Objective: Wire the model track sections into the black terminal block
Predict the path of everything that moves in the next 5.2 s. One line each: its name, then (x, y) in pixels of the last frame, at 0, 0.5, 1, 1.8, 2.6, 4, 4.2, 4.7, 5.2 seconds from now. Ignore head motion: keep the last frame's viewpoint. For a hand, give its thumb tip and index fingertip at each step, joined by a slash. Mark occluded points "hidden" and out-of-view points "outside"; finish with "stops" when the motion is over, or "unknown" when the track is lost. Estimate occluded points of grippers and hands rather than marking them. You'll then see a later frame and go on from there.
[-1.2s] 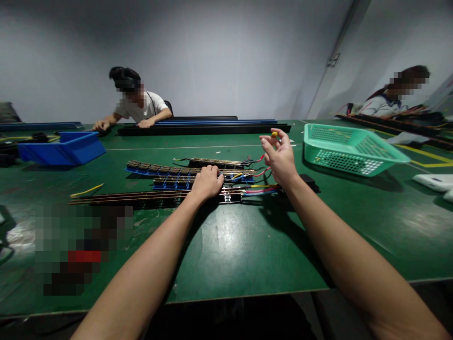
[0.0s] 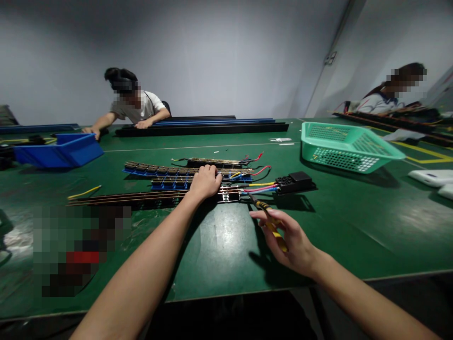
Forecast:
yellow-handled pliers: (269, 217) (265, 207) (256, 199) (273, 205) (244, 183) (255, 169) (243, 182) (267, 146) (251, 152)
black terminal block: (295, 182) (295, 182) (288, 165) (295, 184) stops
right hand: (267, 232)/(269, 212) (261, 220)/(252, 202) (256, 227)/(233, 216) (274, 178)/(278, 198) (247, 157)/(240, 166) (251, 171)/(249, 168) (240, 188)/(236, 184) (266, 137)/(265, 128) (244, 148)/(245, 146)

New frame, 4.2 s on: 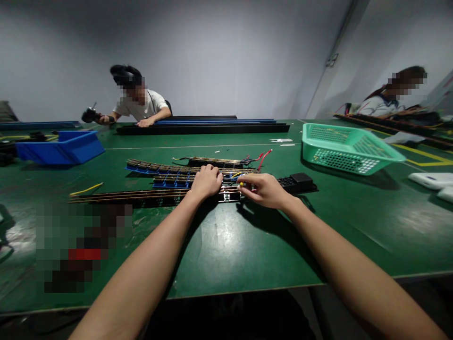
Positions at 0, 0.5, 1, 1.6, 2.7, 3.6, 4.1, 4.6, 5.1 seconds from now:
yellow-handled pliers: (244, 182) (269, 146) (253, 152) (270, 149) (262, 208) (275, 207) (251, 225) (245, 182) (230, 196)
right hand: (242, 187)/(238, 184) (268, 137)/(268, 129) (246, 148)/(246, 146) (267, 138)/(270, 134) (257, 226)/(250, 211) (273, 181)/(278, 200) (235, 237)/(239, 227) (242, 156)/(234, 167) (219, 201)/(216, 193)

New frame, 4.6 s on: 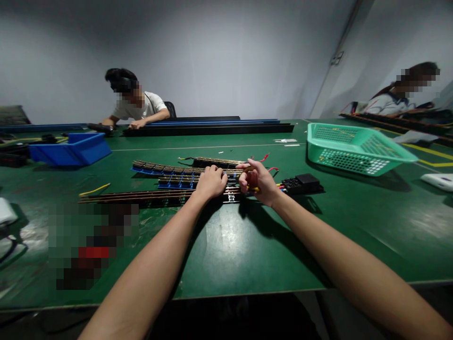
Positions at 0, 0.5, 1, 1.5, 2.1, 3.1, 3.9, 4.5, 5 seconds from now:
yellow-handled pliers: (249, 182) (234, 196) (272, 158) (254, 175) (269, 150) (272, 157) (273, 221) (275, 208) (268, 211)
right hand: (246, 157)/(238, 167) (223, 201)/(220, 194) (279, 143)/(271, 145) (249, 176)/(249, 176) (268, 139)/(269, 140) (263, 152)/(270, 146) (270, 239)/(269, 224) (266, 216)/(268, 209) (257, 219)/(258, 218)

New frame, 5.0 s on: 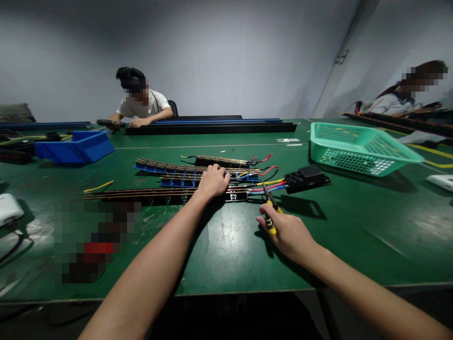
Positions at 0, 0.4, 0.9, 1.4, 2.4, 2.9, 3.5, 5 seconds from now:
yellow-handled pliers: (270, 210) (277, 208) (255, 226) (257, 169) (262, 169) (284, 159) (255, 180) (253, 171)
right hand: (259, 218)/(259, 217) (282, 186)/(278, 198) (248, 235)/(244, 226) (263, 142)/(249, 161) (267, 155)/(257, 154) (293, 140)/(286, 145) (247, 184)/(248, 182) (250, 173)/(248, 168)

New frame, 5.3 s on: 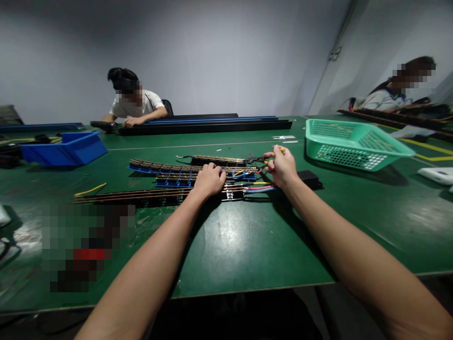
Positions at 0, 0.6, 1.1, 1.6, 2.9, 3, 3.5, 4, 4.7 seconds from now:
yellow-handled pliers: (273, 160) (268, 218) (289, 212) (267, 208) (279, 203) (283, 203) (261, 161) (240, 175) (263, 163)
right hand: (272, 142)/(272, 148) (263, 232)/(259, 222) (294, 224)/(289, 211) (263, 224)/(253, 214) (270, 207)/(271, 196) (276, 205)/(276, 194) (259, 150)/(260, 146) (232, 172)/(232, 171) (265, 141)/(261, 148)

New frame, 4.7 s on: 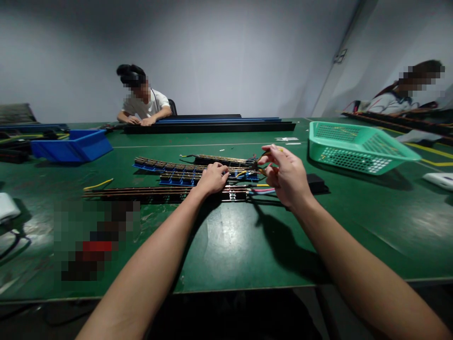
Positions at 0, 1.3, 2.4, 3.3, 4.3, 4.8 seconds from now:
yellow-handled pliers: (266, 163) (280, 155) (249, 171) (272, 175) (272, 212) (261, 205)
right hand: (269, 142)/(265, 149) (289, 134)/(281, 143) (241, 172)/(243, 168) (250, 203)/(272, 142) (260, 237)/(262, 201) (252, 221)/(251, 205)

